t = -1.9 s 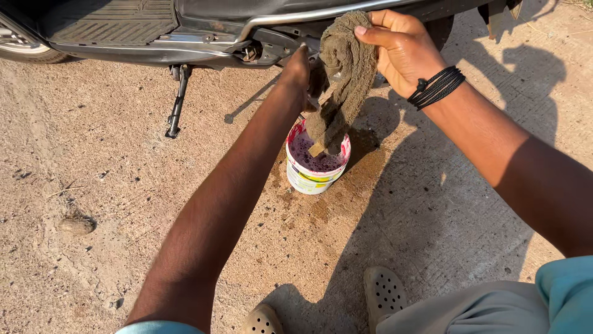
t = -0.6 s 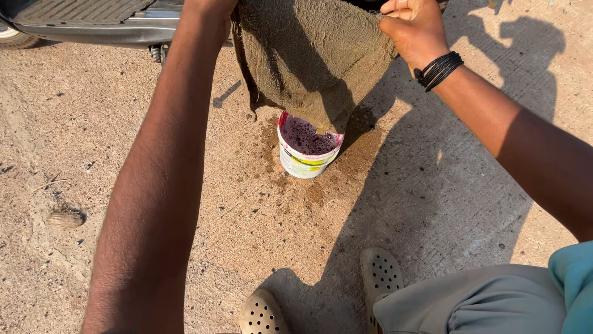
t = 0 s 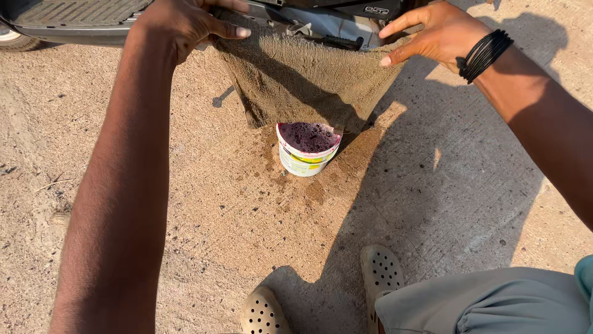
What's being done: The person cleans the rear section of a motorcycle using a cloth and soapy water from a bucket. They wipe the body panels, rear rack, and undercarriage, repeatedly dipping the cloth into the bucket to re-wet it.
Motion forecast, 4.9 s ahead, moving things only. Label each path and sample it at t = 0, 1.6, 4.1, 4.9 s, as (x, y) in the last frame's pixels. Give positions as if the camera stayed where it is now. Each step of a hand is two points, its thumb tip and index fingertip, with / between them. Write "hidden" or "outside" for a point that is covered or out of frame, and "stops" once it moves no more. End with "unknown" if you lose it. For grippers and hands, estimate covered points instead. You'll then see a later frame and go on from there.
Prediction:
brown cleaning cloth: (306, 79) (341, 56) (393, 32) (390, 33)
left hand: (243, 33)/(241, 15) outside (334, 41)/(374, 35) (325, 11)/(356, 15)
right hand: (387, 64)/(382, 36) (385, 11)/outside (417, 0)/outside (407, 14)/outside

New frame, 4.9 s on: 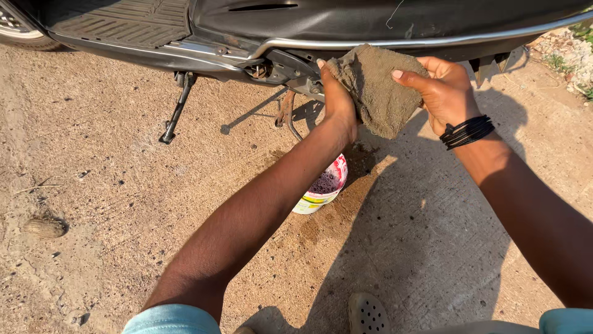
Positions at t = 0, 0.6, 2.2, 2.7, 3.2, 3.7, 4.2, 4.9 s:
brown cleaning cloth: (378, 88) (365, 33) outside outside (431, 10) (496, 32) (300, 67) (376, 7)
left hand: (322, 58)/(348, 66) (378, 17)/(359, 11) unknown
right hand: (396, 76)/(410, 59) (437, 35)/outside (385, 25)/outside outside (405, 16)/outside (490, 40)/(517, 17) (279, 82)/(276, 49) (364, 16)/outside

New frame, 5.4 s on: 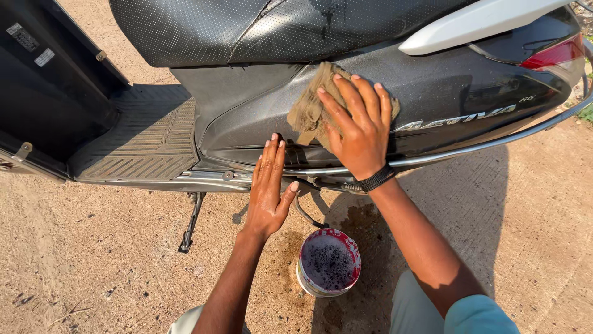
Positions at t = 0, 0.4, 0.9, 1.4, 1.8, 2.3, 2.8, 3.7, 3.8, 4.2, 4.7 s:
brown cleaning cloth: (332, 106) (340, 85) (310, 100) (279, 81) (216, 112) (307, 124) (213, 143) (194, 121) (167, 110) (181, 146) (252, 107)
left hand: (299, 182)/(281, 143) (266, 128)/(253, 97) (240, 149)/(221, 120) (220, 148)/(197, 122) (207, 151)/(183, 122) (186, 152)/(186, 139) (156, 164)/(172, 154) (144, 168)/(165, 165) (128, 174)/(146, 168) (125, 170)/(150, 161) (119, 172)/(146, 165)
right hand: (334, 121)/(323, 90) (329, 89)/(340, 63) (325, 108)/(305, 88) (255, 79)/(283, 51) (209, 134)/(197, 113) (320, 131)/(289, 127) (217, 161)/(212, 158) (199, 126)/(172, 113) (172, 118)/(154, 112) (189, 158)/(173, 151) (274, 108)/(240, 103)

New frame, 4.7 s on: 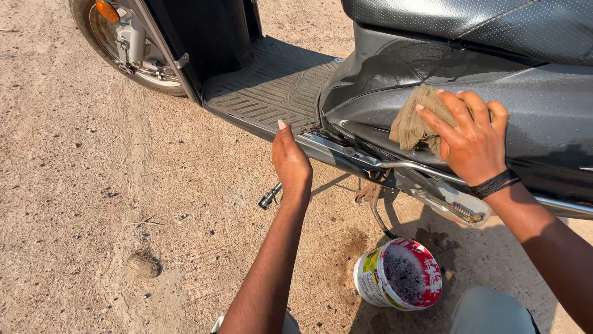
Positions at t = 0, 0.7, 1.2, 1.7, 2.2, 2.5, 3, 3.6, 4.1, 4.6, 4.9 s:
brown cleaning cloth: (426, 119) (375, 78) (352, 96) (545, 98) (372, 104) (493, 89) (524, 88) (353, 94) (403, 94) (358, 103) (528, 140)
left hand: (280, 124)/(291, 128) (389, 144)/(384, 144) (305, 135)/(318, 124) (281, 129)/(303, 112) (315, 118)/(323, 102) (321, 118)/(329, 105) (327, 112)/(340, 94) (323, 104)/(331, 84) (371, 121)/(370, 116) (356, 133)/(362, 126) (427, 154)/(413, 125)
right hand: (448, 129)/(420, 110) (354, 103)/(360, 89) (358, 113)/(341, 108) (575, 120)/(527, 110) (368, 118)/(357, 105) (501, 79)/(480, 84) (517, 111)/(510, 89) (323, 110)/(328, 95) (391, 102)/(389, 92) (348, 105)/(350, 97) (523, 172)/(537, 136)

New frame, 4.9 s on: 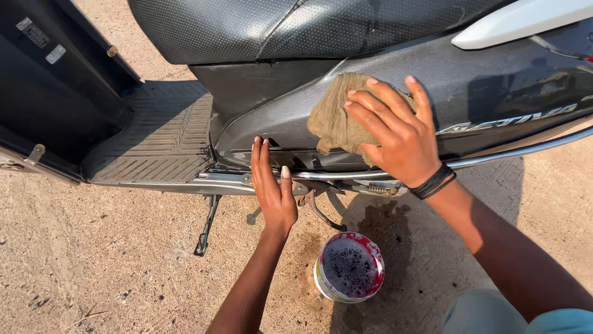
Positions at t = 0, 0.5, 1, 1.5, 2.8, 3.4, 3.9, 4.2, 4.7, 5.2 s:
brown cleaning cloth: (350, 113) (510, 85) (506, 98) (529, 101) (472, 129) (288, 146) (394, 166) (376, 168) (376, 167) (388, 180)
left hand: (280, 166)/(257, 142) (309, 152)/(263, 139) (351, 155)/(314, 134) (359, 159)/(322, 136) (333, 162)/(339, 136) (283, 160)/(292, 127) (314, 175)/(343, 142) (328, 190)/(356, 155) (320, 193)/(352, 162) (369, 193)/(394, 167)
right hand: (364, 140)/(351, 109) (510, 114)/(549, 83) (508, 132)/(544, 95) (500, 123)/(554, 100) (495, 147)/(486, 126) (274, 169)/(261, 157) (383, 189)/(367, 180) (362, 186)/(351, 177) (367, 182)/(355, 169) (393, 194)/(373, 187)

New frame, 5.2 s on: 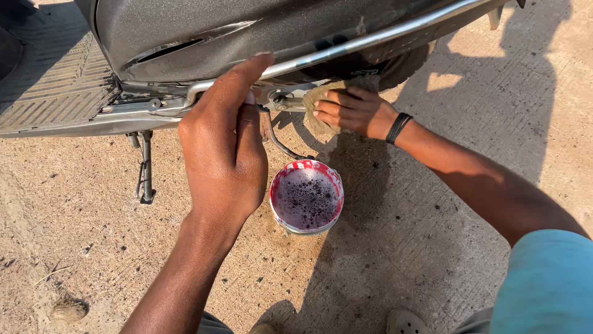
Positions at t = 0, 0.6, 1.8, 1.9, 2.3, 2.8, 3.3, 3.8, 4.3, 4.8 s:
brown cleaning cloth: (334, 102) (295, 102) (506, 113) (511, 120) (508, 126) (493, 128) (493, 128) (451, 111) (384, 83) (377, 80)
left hand: (245, 104)/(268, 63) (218, 103)/(250, 59) (349, 88)/(344, 77) (343, 88)/(340, 79) (338, 90)/(337, 77) (343, 79)/(327, 81) (334, 83)/(331, 70) (345, 72)/(336, 73) (341, 85)/(336, 78) (349, 81)/(345, 56)
right hand: (341, 117)/(318, 112) (313, 102)/(288, 94) (522, 100)/(515, 88) (527, 110)/(517, 95) (528, 117)/(520, 103) (507, 120)/(505, 107) (513, 118)/(508, 106) (463, 100)/(459, 86) (390, 90)/(397, 62) (379, 96)/(377, 63)

